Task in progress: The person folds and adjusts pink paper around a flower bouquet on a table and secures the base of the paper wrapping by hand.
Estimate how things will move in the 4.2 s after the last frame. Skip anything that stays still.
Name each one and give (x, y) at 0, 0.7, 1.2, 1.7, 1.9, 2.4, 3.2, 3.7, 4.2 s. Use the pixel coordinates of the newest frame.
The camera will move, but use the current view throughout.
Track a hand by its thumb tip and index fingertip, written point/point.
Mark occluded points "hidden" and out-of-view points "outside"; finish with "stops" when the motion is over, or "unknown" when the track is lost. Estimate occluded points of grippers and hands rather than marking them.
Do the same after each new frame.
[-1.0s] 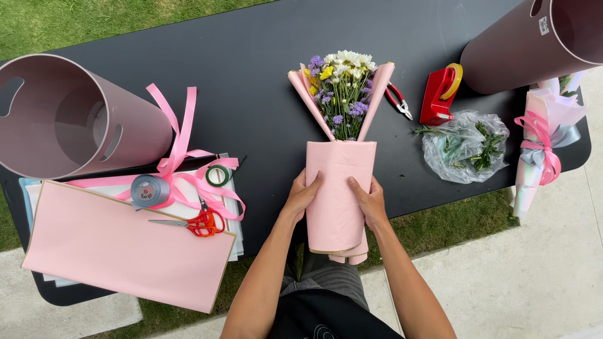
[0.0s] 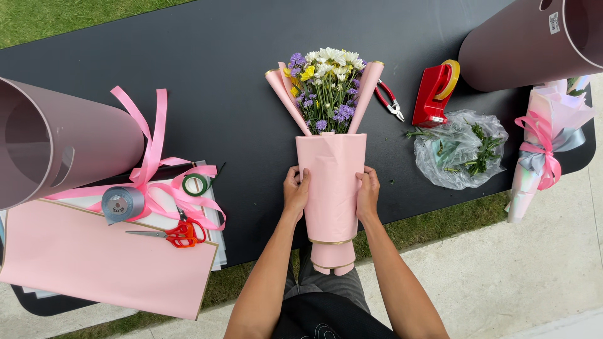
folded pink wrapping paper with gold edge: (331, 187) (330, 182) (333, 185) (329, 186) (327, 187) (329, 188) (236, 223) (235, 203) (229, 216)
left hand: (306, 167)/(308, 170) (298, 159)/(302, 147) (337, 184)/(303, 162) (306, 176)/(302, 170) (303, 176)/(303, 175) (299, 162)/(300, 162) (219, 226)/(211, 208) (165, 222)/(171, 219) (234, 262)/(184, 226)
right hand: (361, 171)/(360, 169) (360, 169)/(360, 155) (345, 177)/(361, 159) (347, 174)/(360, 164) (343, 174)/(362, 164) (345, 175)/(361, 161) (244, 244)/(233, 218) (266, 209)/(296, 207) (277, 218)/(296, 211)

